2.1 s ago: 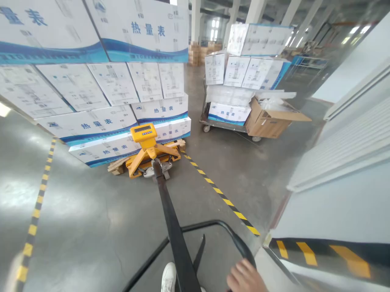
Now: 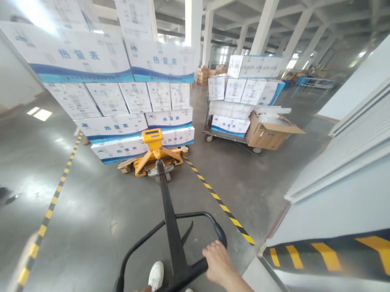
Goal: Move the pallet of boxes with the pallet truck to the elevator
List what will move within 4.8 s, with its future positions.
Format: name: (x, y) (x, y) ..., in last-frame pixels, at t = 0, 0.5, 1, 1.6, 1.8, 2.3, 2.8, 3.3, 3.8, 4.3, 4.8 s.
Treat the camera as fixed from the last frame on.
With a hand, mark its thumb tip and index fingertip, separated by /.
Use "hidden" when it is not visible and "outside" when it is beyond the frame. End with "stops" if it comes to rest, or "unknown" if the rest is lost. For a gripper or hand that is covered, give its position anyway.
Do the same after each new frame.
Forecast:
yellow pallet truck with black handle: (158, 157) outside outside hidden hidden hidden hidden hidden hidden hidden hidden
pallet stacked with white and blue boxes: (131, 96) (24, 189) hidden hidden hidden hidden hidden hidden hidden hidden hidden
right hand: (210, 268)/(206, 259) outside unknown

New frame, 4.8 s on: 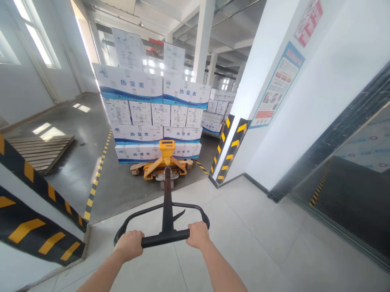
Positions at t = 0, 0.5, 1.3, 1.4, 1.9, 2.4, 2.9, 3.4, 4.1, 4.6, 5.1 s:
yellow pallet truck with black handle: (168, 164) (165, 170) (162, 180) (164, 183) (161, 191) (158, 197) (157, 207) (158, 217) (165, 218) (170, 220) (173, 222)
pallet stacked with white and blue boxes: (158, 111) (154, 112) (147, 115) (152, 117) (147, 121) (143, 123) (141, 126) (142, 129) (157, 134) (167, 139) (175, 141)
left hand: (135, 246)/(141, 242) (132, 262)/(138, 256) outside/(128, 284) outside/(127, 288) outside outside outside outside outside outside outside
right hand: (191, 237)/(190, 234) (192, 256)/(192, 250) (194, 286)/(191, 277) (196, 287)/(193, 281) outside outside outside outside outside outside outside

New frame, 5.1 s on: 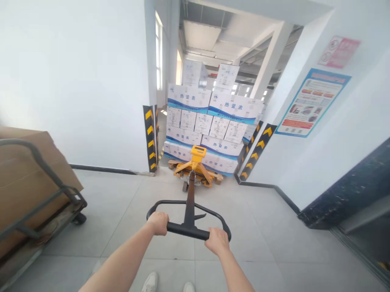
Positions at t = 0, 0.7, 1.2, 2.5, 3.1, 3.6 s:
yellow pallet truck with black handle: (194, 168) (193, 170) (190, 170) (196, 178) (196, 179) (194, 182)
pallet stacked with white and blue boxes: (205, 122) (206, 121) (210, 122) (214, 126) (215, 125) (211, 124)
left hand: (162, 230)/(165, 226) (164, 238)/(166, 234) (162, 238)/(164, 234) (160, 245)/(164, 239) (165, 251)/(168, 244) (154, 258)/(160, 251)
right hand: (213, 239)/(209, 235) (217, 243)/(213, 240) (215, 239)/(211, 237) (216, 255)/(213, 248) (220, 255)/(216, 250) (217, 278)/(214, 269)

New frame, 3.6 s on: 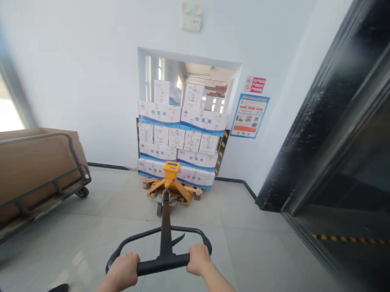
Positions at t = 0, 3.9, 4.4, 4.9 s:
yellow pallet truck with black handle: (168, 187) hidden (198, 179) (199, 174)
pallet stacked with white and blue boxes: (180, 135) hidden (206, 139) (207, 139)

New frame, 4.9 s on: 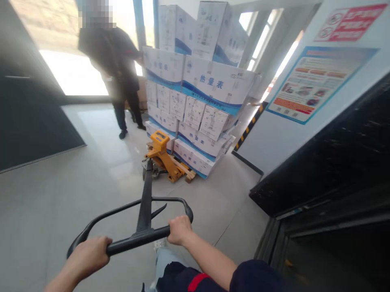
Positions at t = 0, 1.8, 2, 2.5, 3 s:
yellow pallet truck with black handle: (154, 157) (182, 183) (165, 189) (142, 173) (116, 155)
pallet stacked with white and blue boxes: (186, 101) (218, 116) (203, 124) (180, 114) (152, 103)
right hand: (171, 236)/(171, 230) (227, 264)/(221, 255) (220, 281)/(214, 271) unknown

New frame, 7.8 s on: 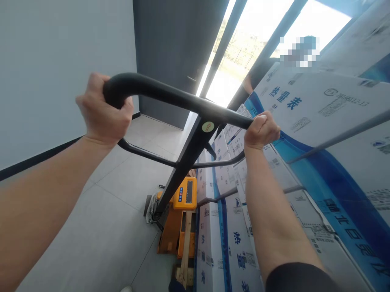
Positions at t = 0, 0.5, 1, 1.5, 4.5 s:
yellow pallet truck with black handle: (169, 207) (199, 210) (191, 205) (149, 176) (178, 207)
pallet stacked with white and blue boxes: (292, 187) (332, 163) (346, 162) (369, 130) (279, 183)
left hand: (129, 95)/(113, 87) (133, 99)/(113, 87) (130, 101)/(111, 88) (115, 88)/(108, 79) (126, 101)/(110, 90)

